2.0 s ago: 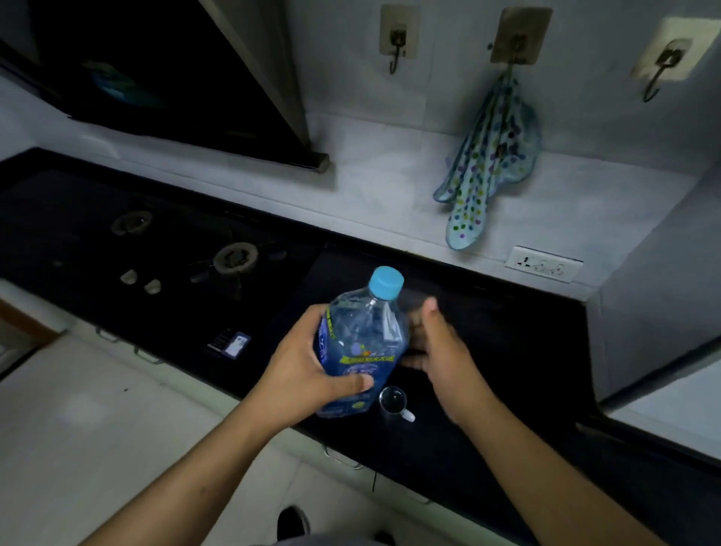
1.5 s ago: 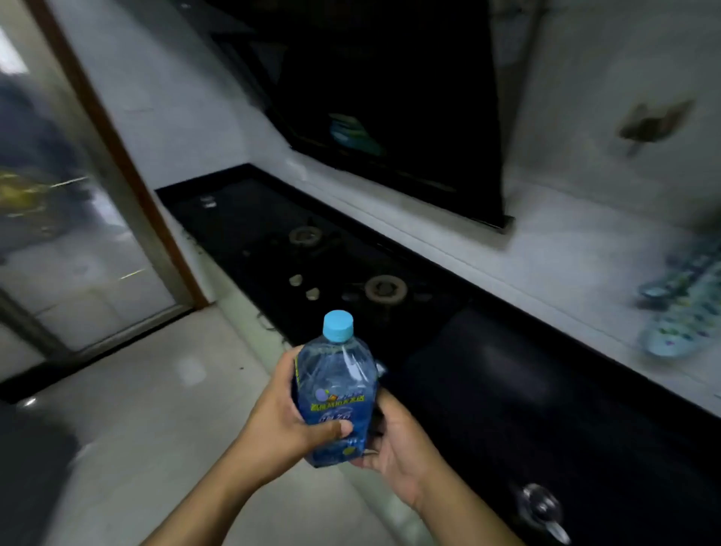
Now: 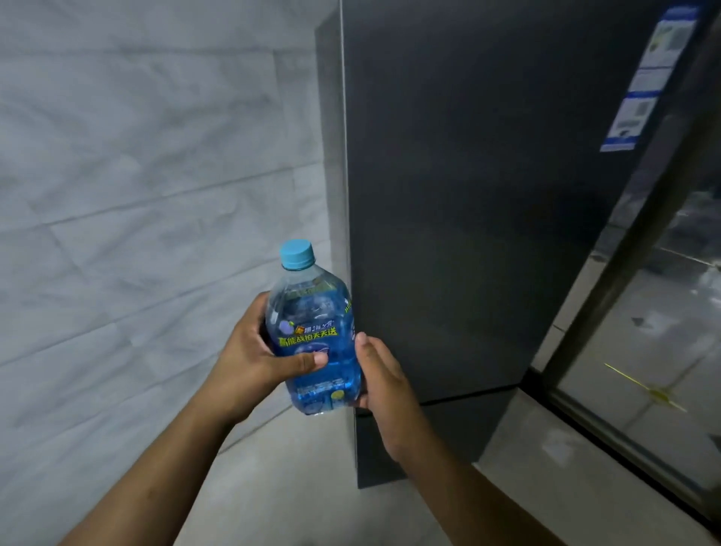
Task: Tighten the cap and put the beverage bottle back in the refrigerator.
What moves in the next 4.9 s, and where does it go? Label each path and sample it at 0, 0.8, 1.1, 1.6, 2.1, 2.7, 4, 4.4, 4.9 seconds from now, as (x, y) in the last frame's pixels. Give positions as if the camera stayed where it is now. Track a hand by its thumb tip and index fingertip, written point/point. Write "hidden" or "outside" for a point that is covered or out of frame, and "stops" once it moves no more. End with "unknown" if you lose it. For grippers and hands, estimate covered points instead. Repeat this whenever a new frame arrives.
blue beverage bottle: (313, 335) (248, 180) (242, 188) (245, 191) (250, 178) (346, 213) (518, 196) (494, 156) (474, 159)
dark gray refrigerator door: (484, 203) (484, 203) (482, 193) (482, 216) (517, 232) (681, 309) outside stops
left hand: (328, 356)/(306, 299) (276, 216)/(280, 189) (265, 222)/(269, 196) (277, 225)/(280, 196) (280, 217)/(298, 186) (366, 250)/(398, 219) (505, 231)/(496, 199) (495, 181)/(488, 162) (476, 173)/(455, 163)
right hand: (357, 338)/(339, 339) (293, 215)/(317, 230) (334, 225)/(343, 201) (331, 218)/(337, 199) (368, 247)/(382, 227) (538, 292)/(585, 270) (653, 181)/(669, 153) (669, 179)/(680, 158) (672, 180)/(687, 162)

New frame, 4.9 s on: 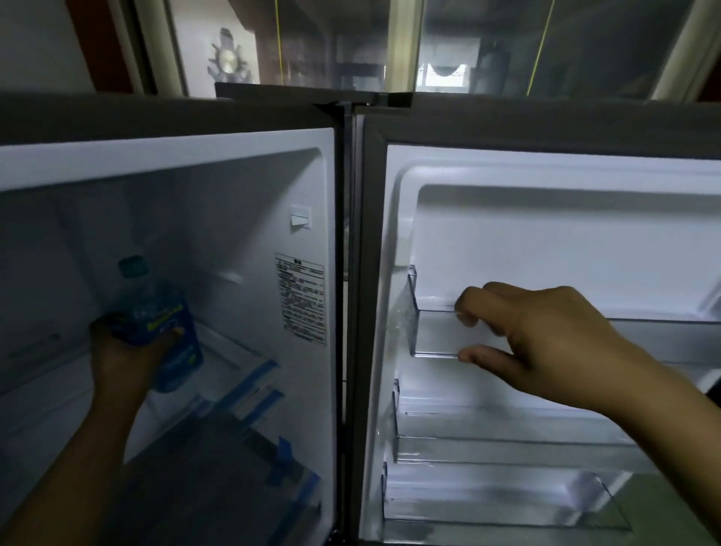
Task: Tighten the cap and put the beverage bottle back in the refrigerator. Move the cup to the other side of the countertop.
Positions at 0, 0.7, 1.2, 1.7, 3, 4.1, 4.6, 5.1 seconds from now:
blue beverage bottle: (158, 329) (167, 346) (167, 346) (167, 346) hidden hidden hidden hidden
dark gray refrigerator door: (535, 349) (535, 349) (492, 364) (546, 478) outside hidden hidden hidden
left hand: (180, 329)/(135, 318) (481, 326)/(478, 274) outside unknown
right hand: (464, 354)/(469, 326) (471, 382)/(477, 321) outside unknown

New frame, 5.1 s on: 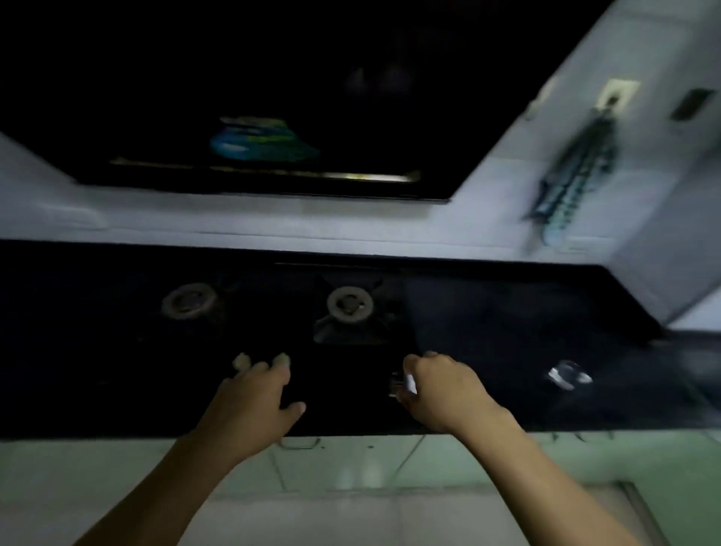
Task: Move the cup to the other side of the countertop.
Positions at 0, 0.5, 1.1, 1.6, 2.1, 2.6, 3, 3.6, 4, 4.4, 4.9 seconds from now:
small glass cup with white handle: (568, 375) (568, 375) (568, 375) (571, 376) (573, 367) (573, 357) (517, 358) (344, 415) (187, 460) (26, 458) outside
left hand: (309, 398)/(289, 380) (485, 372)/(468, 356) (565, 365)/(545, 350) (570, 383)/(555, 370) (559, 373)/(553, 365) (569, 370)/(569, 362) (519, 375)/(522, 360) (345, 440)/(352, 426) (181, 494)/(182, 477) (13, 499)/(14, 476) outside
right hand: (396, 388)/(405, 371) (569, 388)/(577, 378) (605, 377)/(606, 353) (579, 383)/(578, 361) (579, 371)/(579, 352) (582, 361)/(575, 336) (531, 367)/(517, 331) (348, 438)/(329, 396) (182, 490)/(160, 457) (14, 482)/outside outside

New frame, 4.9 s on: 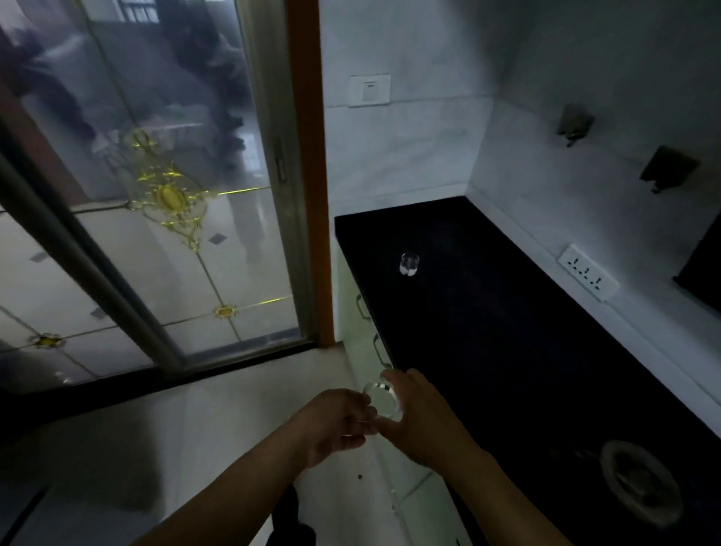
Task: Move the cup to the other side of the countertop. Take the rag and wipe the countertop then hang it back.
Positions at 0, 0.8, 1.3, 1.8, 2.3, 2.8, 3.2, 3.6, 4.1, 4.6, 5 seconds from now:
small glass cup with white handle: (382, 401) (382, 281) (405, 270) (407, 276) (407, 273) (408, 279) (408, 279) (408, 279) hidden hidden hidden
left hand: (365, 416)/(373, 406) (370, 289)/(378, 288) (392, 278)/(399, 273) (400, 272)/(400, 278) (396, 280)/(395, 280) (401, 245)/(408, 239) (412, 269)/(428, 265) (411, 395)/(441, 389) outside outside unknown
right hand: (369, 414)/(379, 369) (369, 288)/(381, 278) (399, 275)/(411, 270) (402, 280)/(413, 275) (397, 282)/(419, 271) (407, 265)/(424, 263) (420, 296)/(443, 297) (409, 436)/(442, 453) outside unknown

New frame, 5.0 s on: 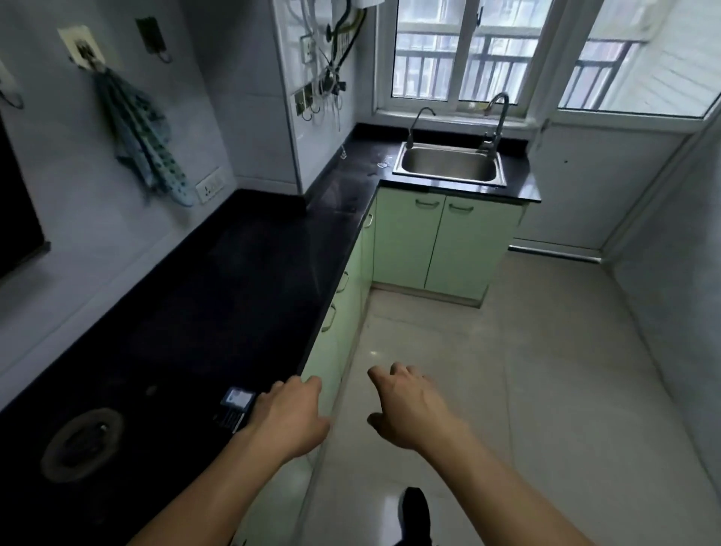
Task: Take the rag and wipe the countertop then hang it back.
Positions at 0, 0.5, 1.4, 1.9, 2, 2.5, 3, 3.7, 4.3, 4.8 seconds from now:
light blue polka-dot rag: (143, 137) (143, 137) (143, 137) (135, 149) (136, 150) (147, 116) (189, 82) (294, 292) (282, 298) (331, 232)
left hand: (322, 415)/(316, 394) (327, 302)/(315, 296) (234, 218)/(223, 220) (200, 190)/(193, 195) (171, 166)/(164, 167) (97, 62)/(112, 68) (157, 20)/(169, 33) (278, 293)/(279, 296) (295, 313)/(277, 335) (280, 339)/(254, 354)
right hand: (368, 413)/(376, 380) (358, 289)/(352, 271) (215, 168)/(218, 167) (124, 112)/(128, 117) (124, 113)/(131, 119) (138, 60)/(150, 60) (186, 22)/(196, 27) (305, 260)/(308, 264) (312, 288)/(297, 289) (335, 239)/(332, 227)

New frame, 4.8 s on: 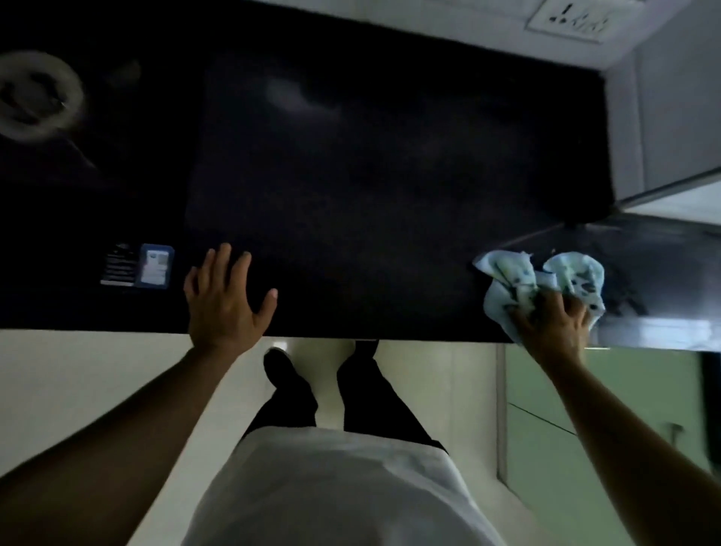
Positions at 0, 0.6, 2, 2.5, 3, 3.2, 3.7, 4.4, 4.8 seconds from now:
light blue polka-dot rag: (539, 290) (438, 197) (453, 196) (294, 280) (295, 309) (313, 259) outside outside outside
left hand: (270, 290)/(242, 257) (257, 276)/(230, 256) (252, 278)/(229, 258) (248, 273)/(232, 252) (280, 262)/(271, 262) (317, 182)/(306, 196) outside outside outside
right hand: (512, 313)/(543, 300) (407, 241)/(431, 212) (424, 237)/(444, 223) (290, 300)/(295, 253) (309, 280)/(320, 276) (365, 199)/(356, 208) outside outside outside

